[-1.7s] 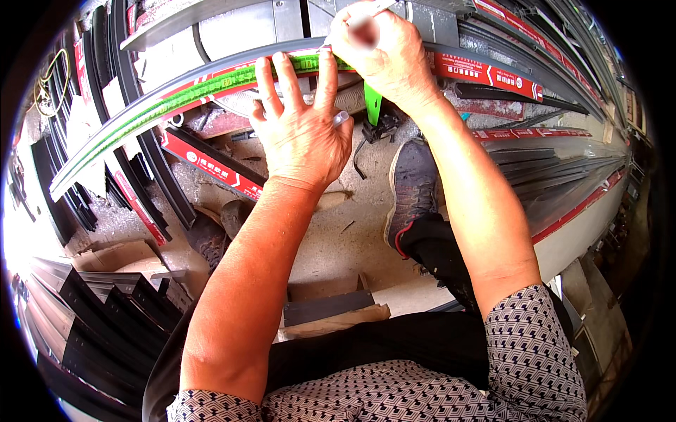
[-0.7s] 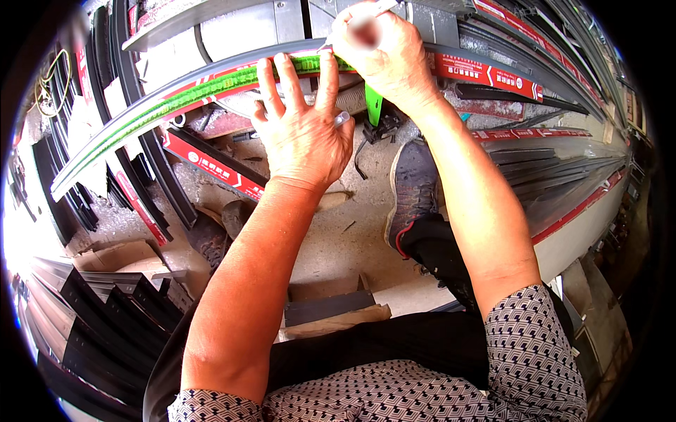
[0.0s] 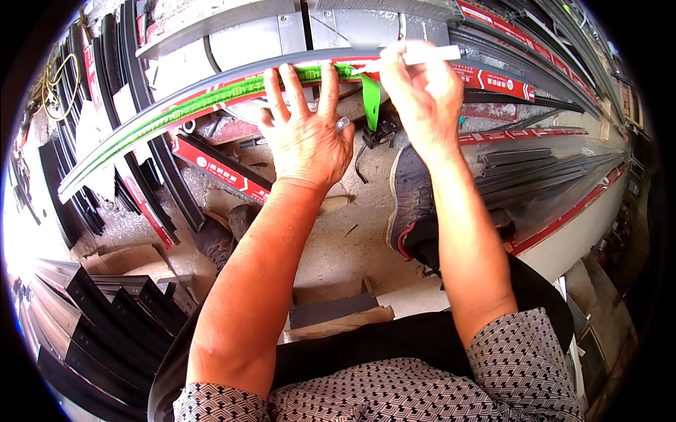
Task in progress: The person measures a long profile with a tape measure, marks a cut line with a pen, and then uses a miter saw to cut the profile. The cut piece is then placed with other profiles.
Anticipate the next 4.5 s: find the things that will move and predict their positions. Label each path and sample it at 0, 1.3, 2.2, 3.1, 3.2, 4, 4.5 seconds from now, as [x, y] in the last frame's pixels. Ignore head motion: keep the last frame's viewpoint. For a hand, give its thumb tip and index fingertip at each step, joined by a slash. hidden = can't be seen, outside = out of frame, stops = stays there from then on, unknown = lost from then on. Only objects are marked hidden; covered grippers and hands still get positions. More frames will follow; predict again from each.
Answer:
white marker pen: [414, 59] [408, 124] [375, 198] stops
tape measure with green blade: [378, 133] [376, 136] [384, 131] [421, 119] [422, 118] [452, 189] [470, 190]
long grey profile with red label film: [312, 61] [312, 61] [312, 60] [302, 60] [302, 59] [276, 72] [276, 72]
clear pen cap: [342, 124] [370, 128] hidden hidden hidden hidden hidden
left hand: [345, 124]/[332, 64] [345, 125]/[329, 64] [347, 125]/[330, 64] [330, 124]/[325, 62] [330, 122]/[324, 61] [247, 153]/[233, 136] [233, 188]/[211, 184]
right hand: [381, 58]/[383, 50] [397, 116]/[396, 125] [363, 130]/[398, 108] [397, 116]/[411, 99] [397, 115]/[412, 100] [443, 194]/[430, 156] [452, 184]/[444, 153]

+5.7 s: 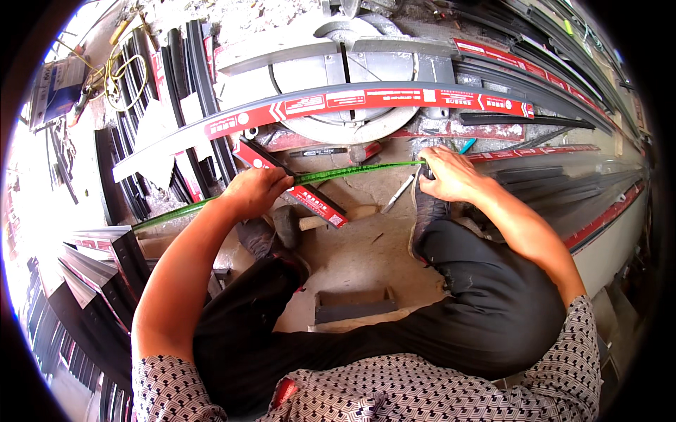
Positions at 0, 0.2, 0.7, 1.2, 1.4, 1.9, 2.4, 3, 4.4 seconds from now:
tape measure with green blade: [427, 170] [424, 174] [410, 180] [401, 180] [400, 177] [399, 186] stops
long grey profile with red label film: [322, 99] [322, 99] [322, 99] [322, 99] [322, 99] [332, 99] [339, 102] [343, 96] [330, 73]
left hand: [290, 183]/[276, 188] [290, 183]/[277, 188] [326, 192]/[311, 193] [312, 170]/[317, 143] [258, 137]/[245, 107] [227, 137]/[222, 107] [227, 127]/[226, 114] [220, 123]/[223, 111] [219, 102]/[221, 84]
right hand: [422, 180]/[426, 158] [421, 182]/[420, 159] [408, 190]/[403, 167] [399, 192]/[400, 168] [397, 188]/[400, 166] [414, 147]/[412, 129] [478, 113]/[477, 82] [485, 106]/[477, 78] [480, 90]/[472, 63]

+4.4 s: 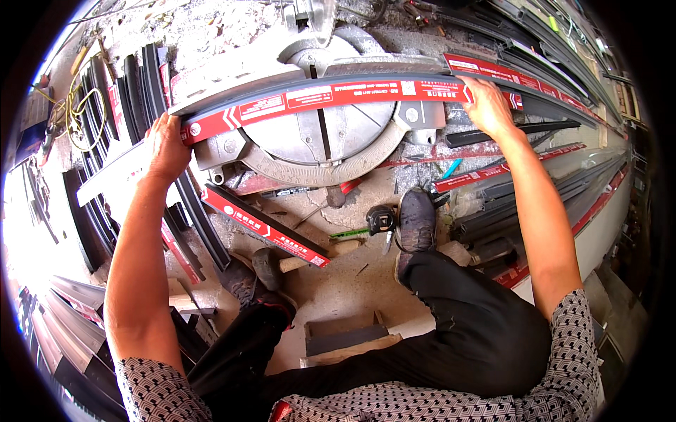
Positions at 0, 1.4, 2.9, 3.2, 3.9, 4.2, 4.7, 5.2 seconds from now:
long grey profile with red label film: [301, 95] [301, 96] [293, 96] [292, 97] [291, 96] [279, 99] stops
miter saw with teal handle: [317, 16] [317, 16] [317, 16] [317, 16] outside [421, 65] [414, 74] [416, 78]
left hand: [182, 138]/[182, 118] [203, 138]/[185, 116] [212, 136]/[185, 124] [210, 137]/[185, 125] [217, 130]/[191, 117] [212, 135]/[185, 119] stops
right hand: [468, 104]/[459, 74] [466, 104]/[458, 74] [509, 62]/[514, 46] unknown

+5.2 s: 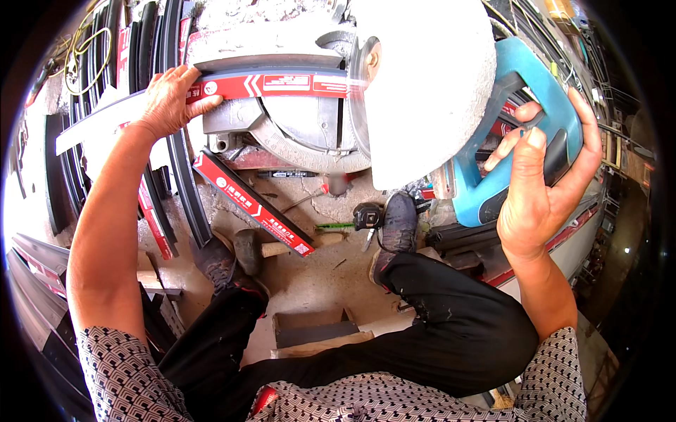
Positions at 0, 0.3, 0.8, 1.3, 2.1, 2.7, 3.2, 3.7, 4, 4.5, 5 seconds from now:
miter saw with teal handle: [444, 93] [442, 94] [440, 95] [441, 96] [442, 94] [439, 93] [436, 94] [435, 93] [435, 94] [432, 96] [417, 92]
right hand: [530, 128]/[568, 92] [525, 136]/[566, 99] [526, 142]/[563, 103] [519, 141]/[564, 106] [527, 136]/[566, 100] [523, 134]/[564, 99] [516, 138]/[561, 105] [516, 139]/[561, 105] [516, 138]/[560, 105] [513, 142]/[560, 106] [496, 142]/[535, 107]

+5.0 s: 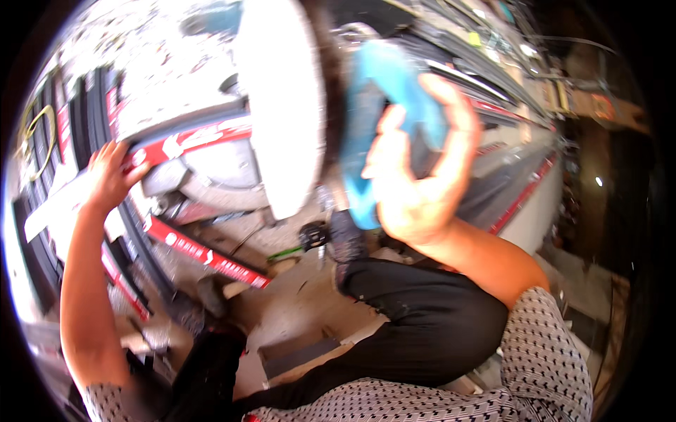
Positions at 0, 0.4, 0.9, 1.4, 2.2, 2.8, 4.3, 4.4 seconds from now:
long grey profile with red label film: [211, 133] [187, 142] [175, 143] [176, 141] [175, 140] [178, 139] [210, 127] [206, 128]
miter saw with teal handle: [315, 111] [334, 75] [335, 68] [333, 71] [323, 82] [317, 87] [325, 116] [320, 111]
right hand: [387, 136]/[420, 86] [371, 138]/[414, 83] [361, 140]/[410, 81] [362, 144]/[407, 87] [352, 160]/[392, 106] [346, 172]/[386, 121] [349, 178]/[390, 123] [354, 169]/[395, 112]

